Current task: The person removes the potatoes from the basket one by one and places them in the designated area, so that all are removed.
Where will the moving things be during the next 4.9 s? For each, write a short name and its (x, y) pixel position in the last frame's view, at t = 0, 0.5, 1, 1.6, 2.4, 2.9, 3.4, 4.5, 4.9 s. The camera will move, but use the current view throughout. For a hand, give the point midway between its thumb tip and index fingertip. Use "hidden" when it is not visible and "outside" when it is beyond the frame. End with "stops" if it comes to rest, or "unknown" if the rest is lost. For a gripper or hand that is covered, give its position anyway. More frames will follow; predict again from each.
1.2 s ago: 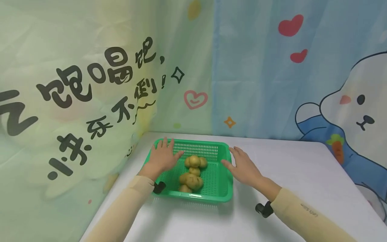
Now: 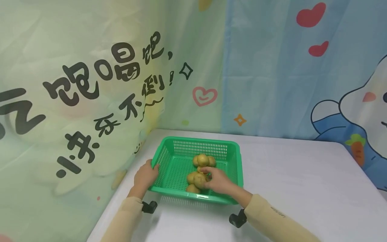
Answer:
yellow-brown potato: (200, 181) (201, 181) (207, 177) (231, 170) (254, 180) (252, 177) (248, 173) stops
right hand: (204, 176) (201, 179) (209, 175) (232, 167) (256, 177) (255, 174) (251, 171) (268, 172) (247, 156)

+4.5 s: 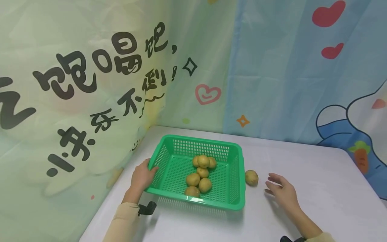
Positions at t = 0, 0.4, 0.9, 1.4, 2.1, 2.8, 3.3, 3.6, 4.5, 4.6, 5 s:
yellow-brown potato: (203, 161) (203, 161) (203, 161) (203, 161) (207, 158) (242, 159) (267, 172) (273, 182) (270, 183) stops
right hand: (270, 176) (250, 160) (218, 152) (205, 159) (210, 157) (241, 157) (265, 168) (271, 178) stops

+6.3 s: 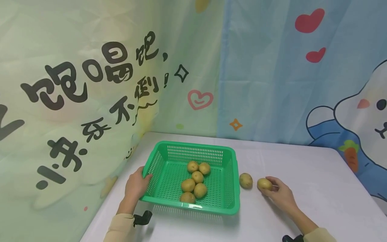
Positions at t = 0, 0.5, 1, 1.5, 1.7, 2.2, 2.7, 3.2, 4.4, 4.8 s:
yellow-brown potato: (200, 190) (200, 190) (200, 190) (200, 190) (200, 190) (200, 190) (200, 190) (200, 194) (209, 179) (231, 181)
right hand: (266, 181) (266, 182) (269, 181) (259, 174) (236, 172) (209, 179) (202, 186) (204, 192) (208, 176) (230, 178)

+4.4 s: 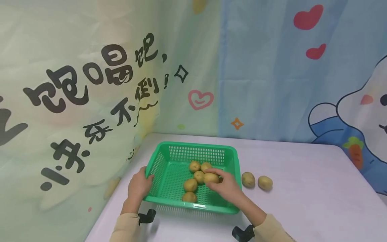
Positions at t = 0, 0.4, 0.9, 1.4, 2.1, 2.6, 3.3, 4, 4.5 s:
yellow-brown potato: (211, 179) (233, 180) (261, 194) (286, 195) (285, 188) stops
right hand: (210, 175) (232, 177) (260, 190) (285, 191) (284, 185) (284, 184) (297, 187) (242, 171) (205, 182)

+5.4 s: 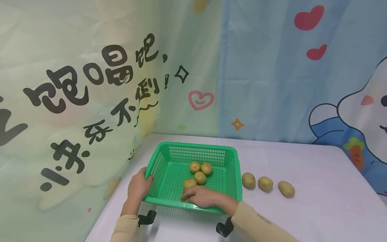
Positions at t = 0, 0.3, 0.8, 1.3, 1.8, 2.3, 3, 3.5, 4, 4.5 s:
yellow-brown potato: (189, 199) (189, 199) (193, 197) (202, 194) (222, 190) (245, 193) (254, 206) (252, 204) (250, 202) (253, 204)
right hand: (189, 198) (190, 197) (197, 196) (207, 193) (224, 188) (246, 190) (257, 202) (256, 200) (255, 198) (261, 202)

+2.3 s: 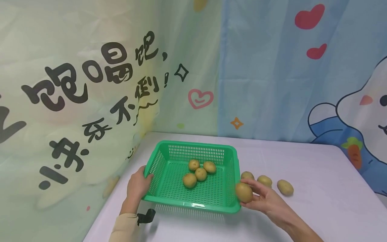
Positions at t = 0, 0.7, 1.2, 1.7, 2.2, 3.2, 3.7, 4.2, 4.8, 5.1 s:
yellow-brown potato: (244, 192) (253, 205) stops
right hand: (245, 189) (256, 201) (255, 199) (254, 197) (259, 201) (232, 176) (204, 171) (195, 176) (195, 181) (195, 182)

